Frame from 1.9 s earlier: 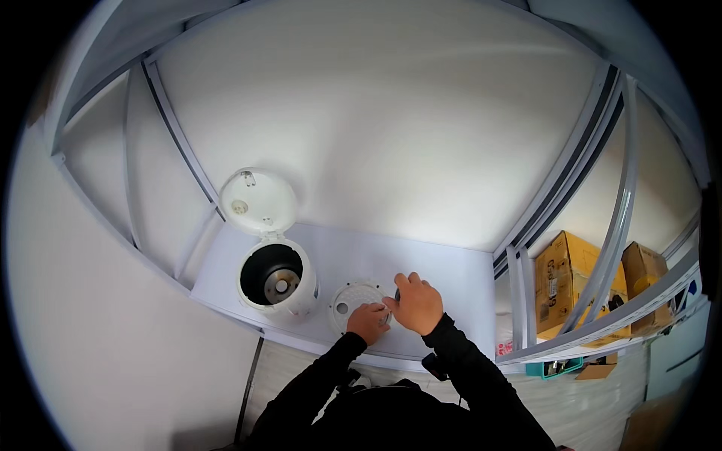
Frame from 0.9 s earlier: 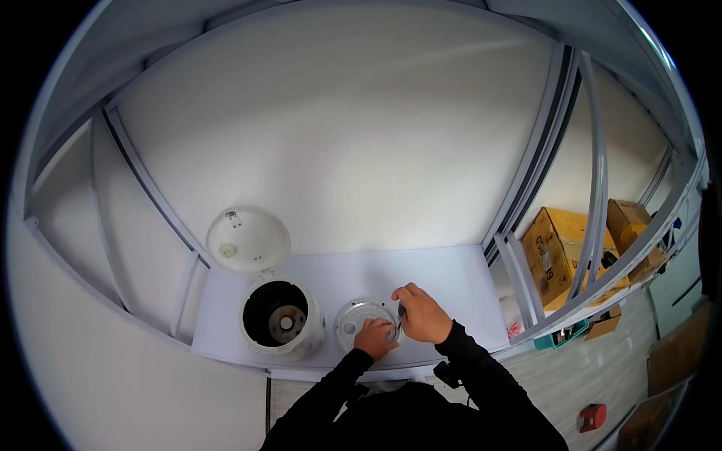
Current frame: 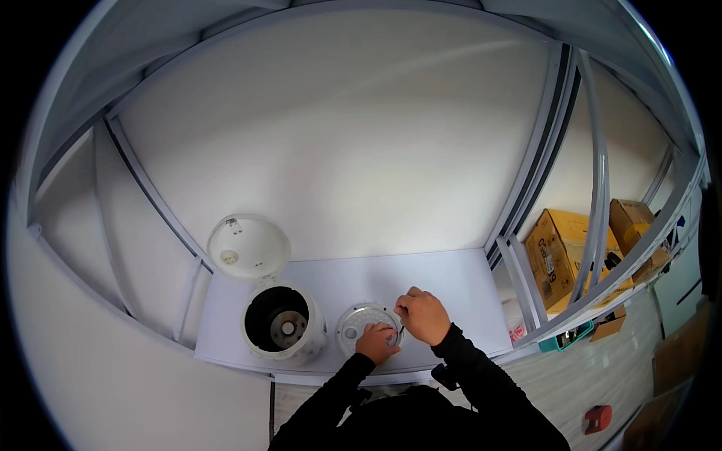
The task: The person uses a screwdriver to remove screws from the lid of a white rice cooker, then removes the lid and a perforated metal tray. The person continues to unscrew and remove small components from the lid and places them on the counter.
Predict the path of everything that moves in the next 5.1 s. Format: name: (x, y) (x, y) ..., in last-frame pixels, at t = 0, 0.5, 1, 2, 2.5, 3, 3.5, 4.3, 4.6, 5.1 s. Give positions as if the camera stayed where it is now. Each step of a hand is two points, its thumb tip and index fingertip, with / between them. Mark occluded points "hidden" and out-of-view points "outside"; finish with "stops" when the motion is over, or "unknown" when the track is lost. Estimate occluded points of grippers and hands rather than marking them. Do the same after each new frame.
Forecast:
grey-handled screwdriver: (404, 317) (401, 313) (403, 316) (406, 317) (403, 312) (403, 312) (409, 303) (423, 288) (421, 288) (414, 289)
left hand: (396, 351)/(395, 334) (397, 340)/(393, 333) (395, 334)/(394, 332) (399, 336)/(393, 335) (398, 335)/(393, 336) (397, 334)/(394, 336) (396, 331)/(390, 334) (389, 331)/(387, 333) stops
right hand: (406, 313)/(398, 300) (397, 314)/(393, 296) (401, 317)/(398, 300) (405, 317)/(399, 302) (401, 315)/(397, 300) (402, 313)/(396, 301) (409, 303)/(403, 289) (425, 286)/(424, 273) (423, 288)/(422, 275) (417, 288)/(416, 274)

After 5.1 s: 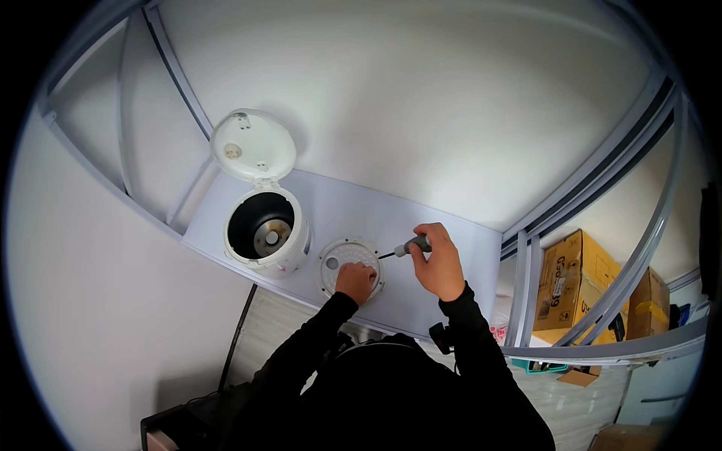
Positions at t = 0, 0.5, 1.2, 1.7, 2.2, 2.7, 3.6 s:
grey-handled screwdriver: (411, 246) (409, 245) (396, 243) (394, 240) (389, 236) (394, 234) (390, 230)
left hand: (373, 276)/(372, 277) (373, 277)/(369, 277) (373, 270)/(372, 255) stops
right hand: (413, 246)/(418, 231) (412, 245)/(418, 230) (397, 243)/(400, 231) (393, 242)/(396, 229) (382, 238)/(392, 225) (383, 234)/(400, 225) (385, 231)/(396, 218)

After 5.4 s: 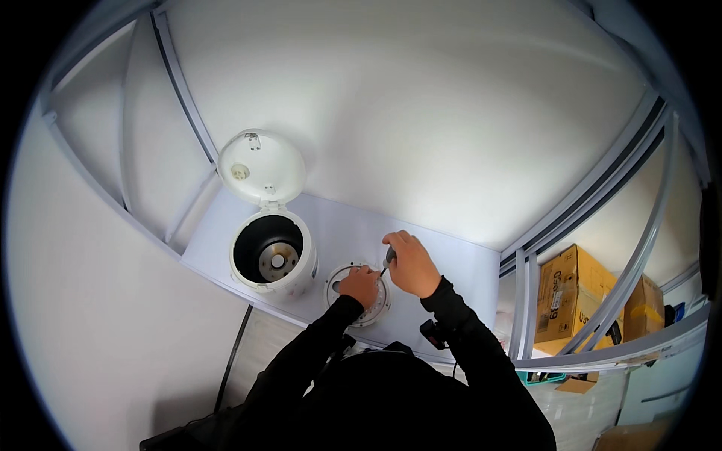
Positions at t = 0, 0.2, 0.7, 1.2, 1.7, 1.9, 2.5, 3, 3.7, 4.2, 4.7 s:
grey-handled screwdriver: (389, 258) (387, 261) (387, 256) (389, 254) (392, 252) (393, 251) (389, 250) (393, 244) (414, 239) (420, 246) (422, 254)
right hand: (388, 256)/(387, 242) (392, 258)/(389, 246) (385, 254)/(386, 243) (391, 251)/(387, 240) (390, 252)/(389, 234) (389, 253)/(388, 232) (387, 250)/(385, 227) (391, 246)/(395, 223) (417, 236)/(428, 217) (419, 246)/(432, 227) (419, 254)/(435, 234)

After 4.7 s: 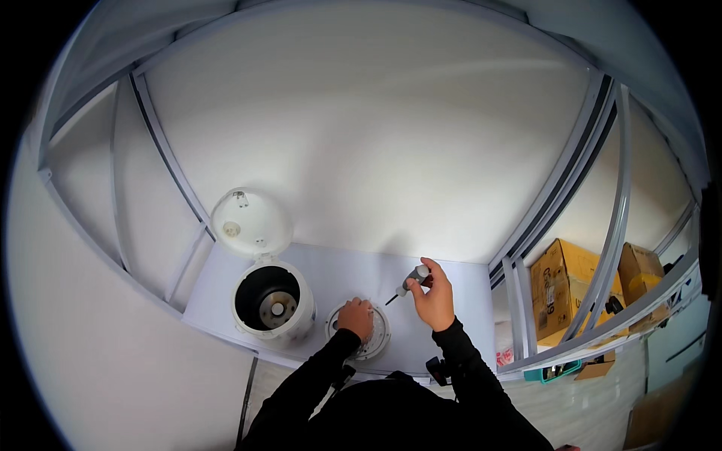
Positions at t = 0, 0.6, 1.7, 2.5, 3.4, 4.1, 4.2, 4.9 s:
grey-handled screwdriver: (412, 281) (386, 284) (360, 289) (343, 286) stops
left hand: (371, 315)/(368, 309) (364, 327)/(359, 309) (364, 328)/(351, 309) stops
right hand: (409, 281)/(421, 261) (383, 284)/(393, 272) (357, 291)/(364, 277) (338, 281)/(341, 270) (344, 283)/(343, 269) stops

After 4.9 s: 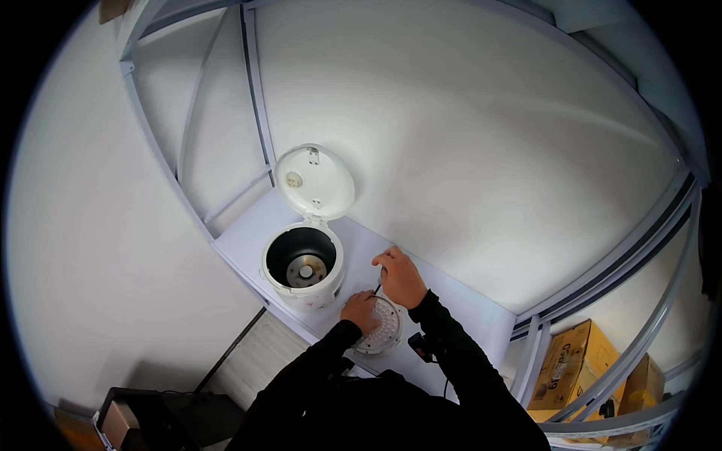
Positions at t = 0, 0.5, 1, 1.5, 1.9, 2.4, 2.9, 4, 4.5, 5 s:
grey-handled screwdriver: (381, 277) (383, 278) (380, 275) (382, 271) (386, 271) (389, 269) (406, 261) (410, 266) (407, 267) (378, 274)
left hand: (376, 323)/(375, 300) (376, 323)/(374, 301) (375, 324)/(374, 301) (375, 323)/(374, 300) (376, 319)/(374, 306) (373, 296)/(372, 287) (371, 298)/(373, 292) (371, 298)/(372, 297) (364, 300)/(367, 292) (352, 316)/(348, 300)
right hand: (381, 271)/(379, 261) (381, 276)/(382, 259) (379, 275)/(380, 257) (380, 273)/(382, 251) (383, 271)/(386, 250) (387, 270)/(392, 248) (404, 260)/(414, 240) (408, 265)/(417, 247) (405, 264)/(415, 245) (376, 274)/(382, 255)

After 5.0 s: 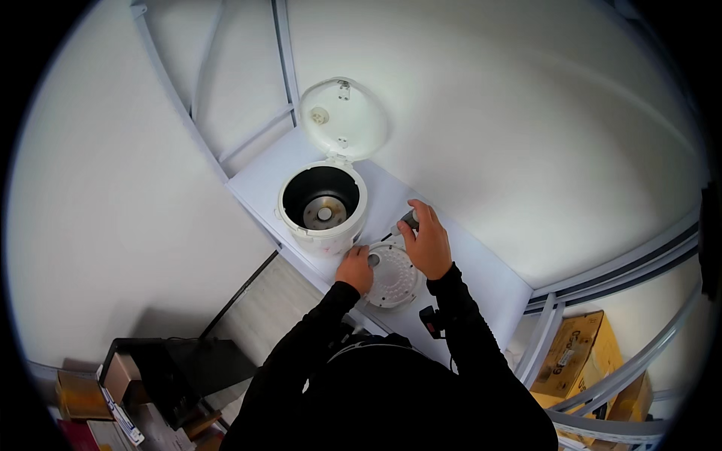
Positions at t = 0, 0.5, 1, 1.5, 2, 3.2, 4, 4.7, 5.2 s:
grey-handled screwdriver: (405, 223) (385, 229) (378, 229) (373, 234) (373, 232) (371, 232) (375, 228) (381, 222) (391, 217)
right hand: (403, 223)/(411, 203) (381, 230)/(388, 210) (373, 233)/(378, 214) (376, 235)/(373, 215) (371, 233)/(369, 217) (375, 233)/(372, 217) (374, 232)/(376, 210) (380, 228)/(381, 202) (393, 218)/(397, 193)

